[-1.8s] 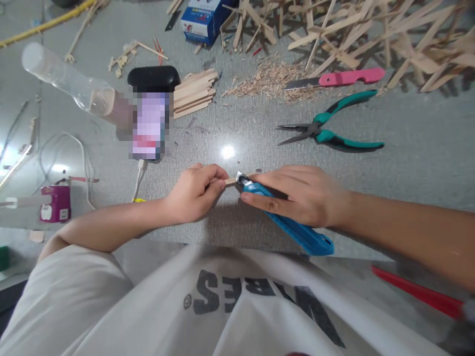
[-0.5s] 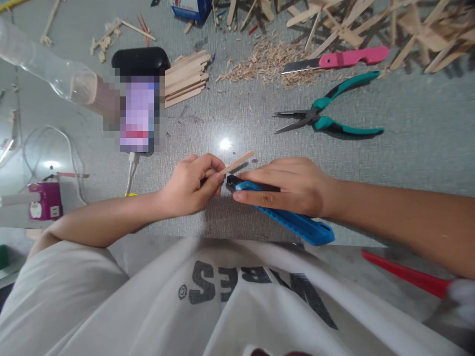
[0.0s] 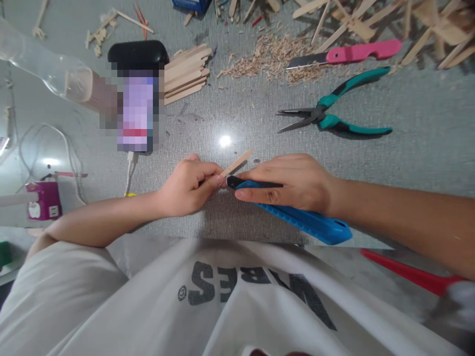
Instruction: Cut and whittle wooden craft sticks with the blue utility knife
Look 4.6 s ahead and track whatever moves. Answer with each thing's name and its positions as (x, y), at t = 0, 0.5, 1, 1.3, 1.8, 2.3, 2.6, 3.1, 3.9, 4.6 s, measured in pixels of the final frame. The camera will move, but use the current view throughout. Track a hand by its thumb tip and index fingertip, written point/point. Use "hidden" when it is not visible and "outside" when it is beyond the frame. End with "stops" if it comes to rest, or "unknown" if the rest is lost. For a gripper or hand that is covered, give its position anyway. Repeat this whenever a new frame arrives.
blue utility knife: (289, 213) (289, 213) (298, 208) (299, 206) (305, 203) (290, 213) (294, 215) (356, 186) (320, 196) (311, 209)
wooden craft stick: (235, 164) (235, 163) (238, 164) (238, 166) (237, 169) (238, 166) (239, 166) (240, 173) (241, 179) (242, 181)
left hand: (264, 176)/(254, 192) (264, 175)/(263, 188) (265, 176)/(263, 187) (263, 175)/(256, 190) (262, 176)/(252, 192) (263, 174)/(261, 189) (264, 174)/(263, 188) (260, 182)/(267, 169) (269, 188)/(280, 169) (268, 192)/(285, 172)
right hand: (297, 191)/(272, 195) (303, 186)/(276, 191) (306, 183)/(276, 187) (304, 185)/(275, 187) (301, 192)/(274, 189) (293, 188)/(272, 184) (300, 187)/(276, 189) (316, 183)/(299, 177) (309, 196)/(291, 186) (307, 200)/(297, 198)

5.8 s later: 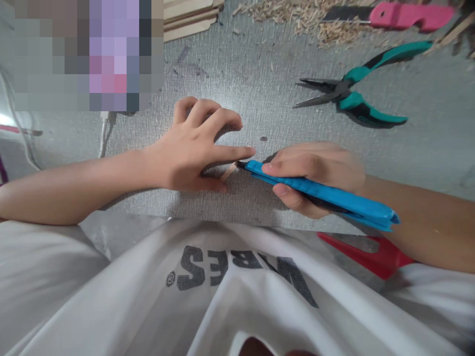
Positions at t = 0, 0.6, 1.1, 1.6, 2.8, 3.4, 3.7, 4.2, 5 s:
blue utility knife: (318, 194) (322, 201) (320, 179) (334, 165) (323, 192) (319, 155) (328, 152) (325, 164) (327, 156)
left hand: (264, 192)/(285, 155) (275, 190)/(290, 154) (276, 188)/(287, 149) (270, 185)/(288, 151) (275, 184)/(290, 152) (271, 184)/(291, 148) (272, 181)/(291, 146) (271, 182)/(292, 145) (275, 178)/(291, 141)
right hand: (310, 185)/(299, 186) (303, 180)/(303, 188) (303, 175)/(302, 178) (306, 165)/(307, 160) (293, 176)/(300, 181) (298, 151)/(308, 160) (307, 152)/(310, 159) (303, 158)/(303, 157) (308, 146)/(307, 150)

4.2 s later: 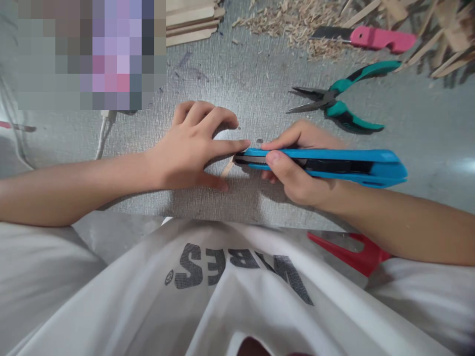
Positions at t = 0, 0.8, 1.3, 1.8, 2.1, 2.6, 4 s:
blue utility knife: (321, 164) (322, 157) (320, 153) (322, 167) (318, 168) (344, 164) (335, 181)
wooden craft stick: (232, 162) (231, 162) (231, 162) (233, 160) (232, 161) (237, 158) (242, 153)
left hand: (268, 182)/(288, 147) (272, 179)/(287, 143) (269, 177)/(287, 144) (270, 177)/(286, 142) (276, 177)/(281, 138) (265, 194)/(272, 162) (264, 206)/(293, 166)
right hand: (301, 158)/(300, 157) (305, 147)/(303, 151) (301, 149)/(302, 153) (302, 153)/(304, 157) (300, 156)/(303, 155) (322, 148)/(319, 148) (320, 159)/(311, 163)

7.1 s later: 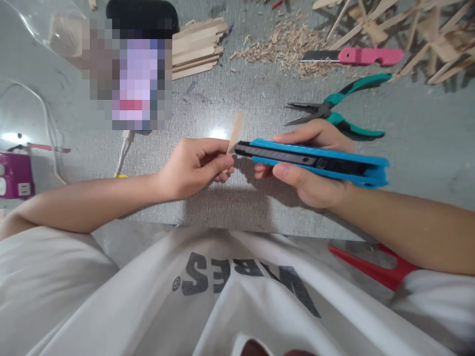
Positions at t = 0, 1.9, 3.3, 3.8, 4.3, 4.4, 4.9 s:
blue utility knife: (312, 162) hidden hidden hidden (324, 190) (306, 198) (337, 189)
wooden craft stick: (235, 135) (238, 140) (244, 162) (238, 156) (230, 159) (230, 156) (247, 155)
left hand: (283, 165)/(272, 171) (271, 169)/(281, 139) (273, 188)/(264, 178) (261, 174)/(247, 183) (269, 180)/(266, 151) (276, 178)/(261, 154) (268, 201)/(284, 179)

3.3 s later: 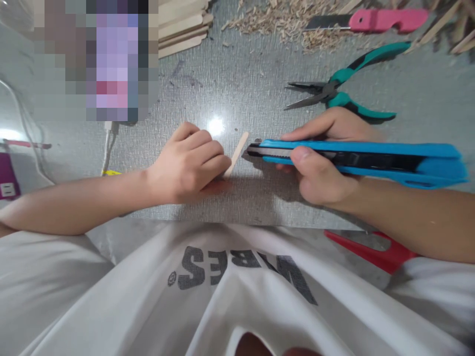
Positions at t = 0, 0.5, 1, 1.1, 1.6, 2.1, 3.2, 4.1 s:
blue utility knife: hidden hidden (321, 182) (302, 190) (335, 180) (341, 178) (337, 186) (336, 186)
wooden craft stick: (237, 154) (230, 148) (222, 151) (222, 148) (240, 146) (242, 147) (240, 154) (245, 153)
left hand: (268, 181)/(260, 170) (256, 166)/(241, 176) (265, 172)/(260, 141) (272, 170)/(255, 144) (264, 193)/(280, 171) (264, 190)/(290, 163) (272, 185)/(281, 166) (274, 186)/(269, 178)

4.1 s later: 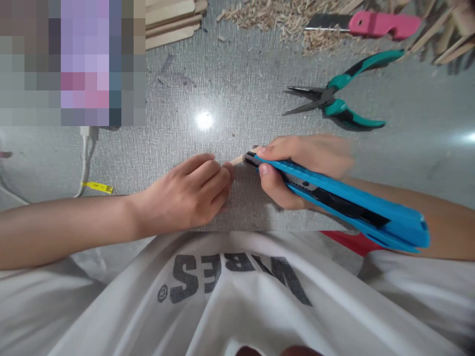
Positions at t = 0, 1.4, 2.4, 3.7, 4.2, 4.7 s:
blue utility knife: (335, 198) (319, 197) (345, 166) (340, 181) (342, 180) (334, 183)
left hand: (271, 195)/(265, 184) (267, 195)/(270, 178) (267, 195)/(265, 177) (261, 198)/(273, 165) (262, 199)/(292, 170) (263, 200)/(293, 170)
right hand: (298, 169)/(294, 171) (295, 172)/(289, 168) (296, 157)/(302, 161) (292, 170)/(297, 170) stops

